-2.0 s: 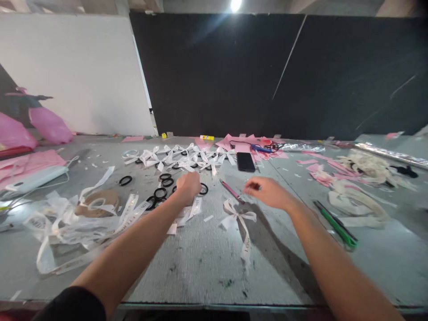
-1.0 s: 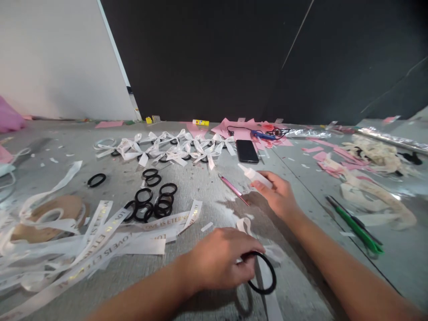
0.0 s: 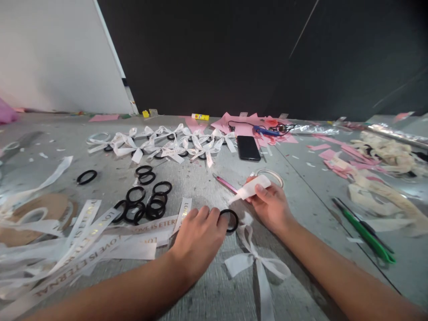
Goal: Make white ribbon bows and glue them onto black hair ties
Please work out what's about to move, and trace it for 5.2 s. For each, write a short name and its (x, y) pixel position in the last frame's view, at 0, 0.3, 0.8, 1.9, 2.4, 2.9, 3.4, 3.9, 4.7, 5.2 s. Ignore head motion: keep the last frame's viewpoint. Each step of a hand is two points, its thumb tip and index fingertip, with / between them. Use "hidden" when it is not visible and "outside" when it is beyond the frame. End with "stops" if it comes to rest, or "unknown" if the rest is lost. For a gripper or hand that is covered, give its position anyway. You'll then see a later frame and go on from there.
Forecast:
black hair tie: (228, 221) (228, 210) (226, 210) (230, 211) (230, 212) (231, 211) (231, 212) (231, 212) (231, 212) (227, 199)
small white glue bottle: (253, 187) (251, 187) (250, 187) (253, 187) (252, 187) (252, 187) (252, 188) (256, 186) (276, 175) (274, 176)
left hand: (217, 224)/(220, 226) (227, 230)/(231, 221) (220, 223)/(227, 220) (225, 225)/(227, 223) (225, 225)/(225, 227) (226, 225)/(224, 228) (226, 224)/(224, 227) (227, 224)/(225, 226) (224, 224)/(225, 227) (223, 216)/(225, 217)
right hand: (256, 184)/(250, 181) (250, 186)/(248, 181) (249, 186)/(247, 183) (250, 182)/(254, 186) (248, 183)/(253, 189) (248, 183)/(254, 188) (248, 184)/(251, 186) (252, 182)/(257, 185) (276, 175)/(281, 172) (231, 203)/(239, 216)

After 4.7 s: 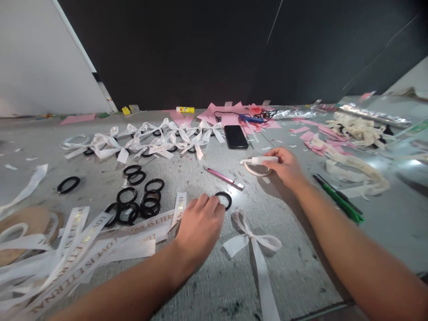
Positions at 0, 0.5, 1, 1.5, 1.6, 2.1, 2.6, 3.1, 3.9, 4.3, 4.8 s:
black hair tie: (223, 201) (219, 189) (229, 178) (231, 176) (231, 176) (226, 184) (225, 189) (225, 190) (226, 192) (224, 189) (228, 191)
white ribbon bow: (252, 237) (252, 237) (252, 237) (256, 243) (255, 246) (233, 196) (231, 197) stops
left hand: (219, 213)/(219, 216) (217, 205)/(219, 206) (250, 229)/(236, 216) (257, 247)/(250, 236) (255, 250)/(250, 240) (220, 196)/(225, 191) (220, 196)/(221, 196) (220, 197)/(222, 197) (222, 200)/(223, 194) (223, 200)/(219, 186) (224, 199)/(224, 194)
right hand: (262, 161)/(266, 158) (222, 192)/(231, 203) (232, 177)/(239, 188) (233, 174)/(241, 185) (233, 175)/(242, 186) (229, 194)/(232, 195) (232, 196)/(229, 198) (232, 198)/(223, 196) (225, 199)/(223, 193) (228, 194)/(228, 190) (228, 196)/(229, 193)

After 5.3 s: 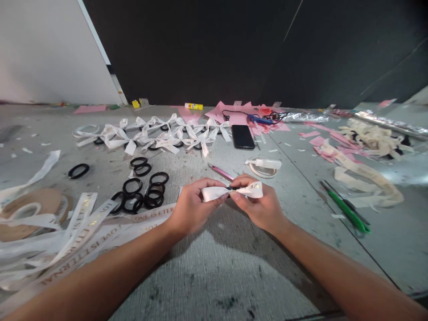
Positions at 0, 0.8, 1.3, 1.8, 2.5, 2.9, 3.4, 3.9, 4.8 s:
black hair tie: (231, 188) (210, 187) (195, 168) hidden hidden hidden hidden hidden hidden
white ribbon bow: (231, 192) (217, 161) (200, 141) (198, 138) (203, 150) (209, 164) (222, 166) (232, 161) (223, 141)
left hand: (228, 195)/(225, 192) (214, 175)/(213, 174) (192, 150)/(199, 158) (186, 147)/(194, 160) (202, 165)/(200, 174) (209, 176)/(205, 183) (208, 174)/(212, 178) (203, 190)/(202, 185) unknown
right hand: (230, 193)/(229, 189) (214, 163)/(212, 169) (202, 152)/(207, 154) (208, 153)/(218, 152) (204, 160)/(207, 159) (206, 164)/(207, 154) (216, 162)/(215, 158) (224, 154)/(228, 154) unknown

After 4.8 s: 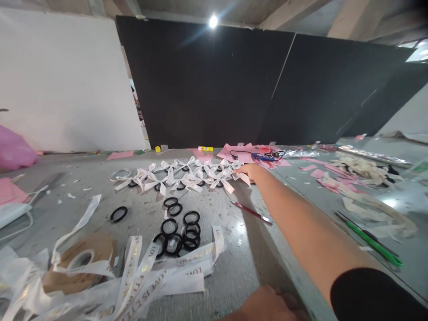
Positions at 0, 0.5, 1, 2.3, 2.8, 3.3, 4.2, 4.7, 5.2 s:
white ribbon bow: (242, 179) (236, 173) (232, 175) hidden hidden hidden hidden hidden hidden
white printed ribbon strip: (139, 278) (139, 278) (139, 278) (124, 298) (214, 238) (231, 213) (213, 251) (218, 236) (216, 246)

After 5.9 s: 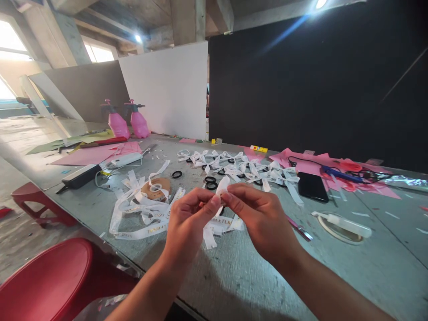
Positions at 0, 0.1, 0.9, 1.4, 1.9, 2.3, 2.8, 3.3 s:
white printed ribbon strip: (222, 187) (222, 188) (222, 190) (219, 193) stops
left hand: (221, 197)/(221, 202) (221, 196)/(220, 203) (215, 195)/(220, 203) (215, 195)/(218, 202) (220, 197)/(222, 206) (214, 191)/(216, 200) (213, 190)/(218, 196) (217, 200)/(221, 207)
right hand: (221, 196)/(220, 204) (222, 195)/(219, 204) (226, 200)/(226, 196) (223, 202)/(219, 201) (228, 204)/(224, 209) (225, 193)/(221, 203) (219, 195)/(216, 207) (221, 199)/(224, 208)

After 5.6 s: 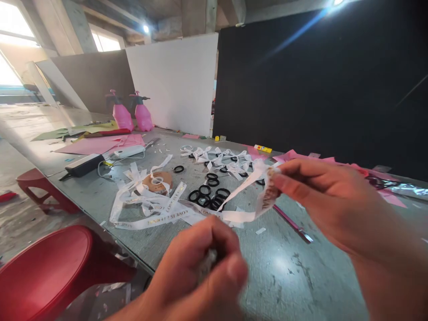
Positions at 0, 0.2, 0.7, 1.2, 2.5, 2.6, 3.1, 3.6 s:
white printed ribbon strip: (264, 185) (238, 198) (229, 196) (225, 205) (268, 177) (266, 180) (226, 211) (226, 204)
right hand: (272, 176)/(266, 186) (240, 200)/(239, 206) (232, 199)/(236, 211) (229, 204)/(233, 214) (281, 156)/(282, 161) (277, 156)/(278, 163) (238, 203)/(221, 190) (234, 194)/(217, 192)

